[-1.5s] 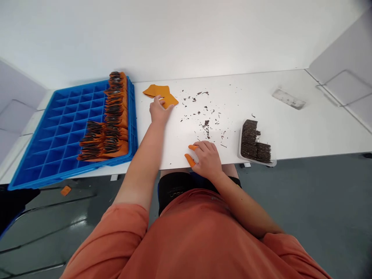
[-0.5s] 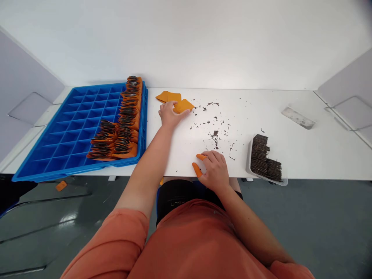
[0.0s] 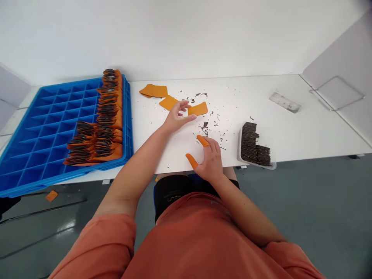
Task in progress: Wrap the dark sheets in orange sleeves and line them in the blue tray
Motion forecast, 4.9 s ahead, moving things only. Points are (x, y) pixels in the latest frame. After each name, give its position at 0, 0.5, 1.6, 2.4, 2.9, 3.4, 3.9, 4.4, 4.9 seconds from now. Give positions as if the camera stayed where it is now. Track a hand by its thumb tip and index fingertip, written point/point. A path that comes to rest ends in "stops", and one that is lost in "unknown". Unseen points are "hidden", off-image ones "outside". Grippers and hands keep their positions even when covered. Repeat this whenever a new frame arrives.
orange sleeve: (198, 109) (210, 123) (208, 140) (208, 138) (207, 141) (207, 140) (203, 138) (199, 148) (206, 143)
left hand: (196, 117)/(189, 102) (205, 132)/(205, 115) (202, 143)/(205, 137) (211, 148)/(215, 137) (207, 144)/(215, 134) (202, 142)/(203, 131) (209, 153)/(201, 128) (208, 140)/(193, 134) (211, 132)/(199, 133)
right hand: (189, 153)/(196, 138) (197, 149)/(209, 132) (208, 141)/(209, 146) (207, 144)/(209, 145) (201, 144)/(209, 145) (204, 143)/(208, 138) (201, 146)/(203, 144) (198, 153)/(198, 149) (200, 150)/(205, 142)

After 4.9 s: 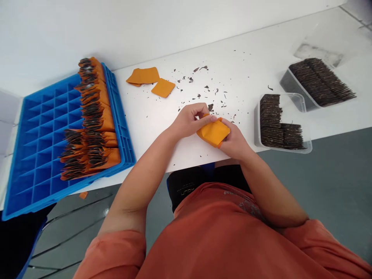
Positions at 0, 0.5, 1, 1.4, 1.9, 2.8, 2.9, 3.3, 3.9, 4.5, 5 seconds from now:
orange sleeve: (213, 132) (217, 126) (205, 117) (210, 120) (213, 125) (213, 127) (214, 127) (209, 119) (210, 123) (215, 129) (214, 128)
dark sheet: hidden hidden hidden hidden hidden hidden hidden hidden (250, 121) (224, 131) (224, 124)
left hand: (218, 118)/(203, 121) (217, 130)/(232, 117) (217, 127)/(216, 114) (217, 130)/(219, 116) (217, 135)/(223, 121) (224, 138)/(223, 128) (224, 137)/(221, 128) (220, 130)/(216, 119) (220, 138)/(218, 125) (219, 154)/(224, 133) (225, 154)/(232, 125)
right hand: (206, 141)/(211, 130) (211, 129)/(213, 122) (260, 168)/(273, 154) (225, 147)/(219, 132) (223, 142)/(213, 131) (302, 112)/(294, 106) (305, 113)/(294, 113) (291, 122)/(293, 123) (280, 114)/(276, 115) (239, 120)/(237, 125) (245, 120)/(237, 114)

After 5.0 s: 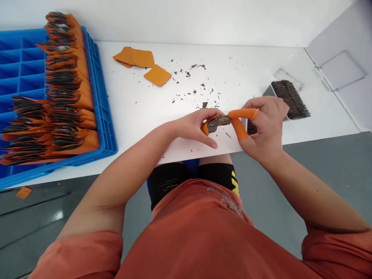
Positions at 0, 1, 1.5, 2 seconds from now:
left hand: (217, 150)/(225, 124) (219, 146)/(229, 120) (223, 144)/(232, 121) (222, 141)/(226, 124)
right hand: (238, 120)/(231, 114) (234, 124)/(231, 128) unknown

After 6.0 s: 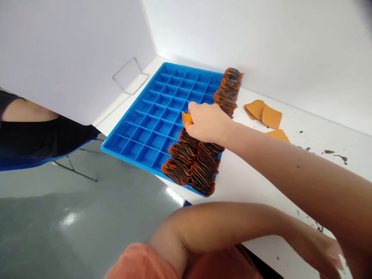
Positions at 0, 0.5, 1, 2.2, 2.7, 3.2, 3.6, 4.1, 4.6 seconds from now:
orange sleeve: (187, 119) (185, 122) (187, 128) (187, 132) hidden hidden hidden hidden hidden
right hand: (190, 122)/(191, 116) (190, 131)/(190, 130) (193, 131)/(199, 136) (187, 139)/(197, 145) unknown

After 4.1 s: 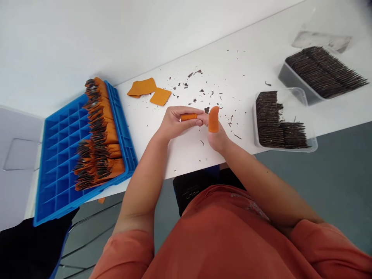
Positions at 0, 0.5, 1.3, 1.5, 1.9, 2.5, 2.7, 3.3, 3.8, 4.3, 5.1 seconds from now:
left hand: (204, 126)/(203, 114) (198, 122)/(197, 114) (202, 127)/(199, 115) (198, 126)/(194, 114) (196, 127)/(194, 107) (194, 128)/(192, 114) (194, 131)/(192, 115) (194, 129)/(194, 114) (196, 134)/(195, 116) (196, 134)/(194, 117) (199, 133)/(198, 117)
right hand: (208, 107)/(178, 116) (209, 105)/(182, 113) (209, 103)/(178, 109) (213, 101)/(177, 117) (220, 97)/(188, 125) (218, 115)/(192, 127) (219, 118)/(192, 128) (222, 120)/(193, 125) (221, 133)/(189, 128) (224, 132)/(190, 128) (224, 131)/(189, 136)

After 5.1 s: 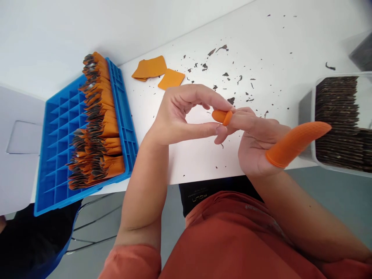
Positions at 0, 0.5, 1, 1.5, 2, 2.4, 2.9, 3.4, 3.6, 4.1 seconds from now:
left hand: (227, 134)/(225, 108) (226, 145)/(224, 112) (232, 145)/(224, 116) (228, 145)/(218, 117) (227, 144)/(224, 117) (228, 140)/(227, 115) (221, 144)/(229, 113) (227, 135)/(233, 101) (229, 129)/(229, 108) (236, 141)/(236, 117)
right hand: (300, 142)/(213, 138) (270, 149)/(213, 128) (278, 153)/(217, 128) (293, 159)/(216, 128) (281, 162)/(219, 131) (277, 161)/(209, 127) (273, 150)/(202, 125) (292, 146)/(208, 110) (289, 136)/(205, 119) (279, 135)/(204, 137)

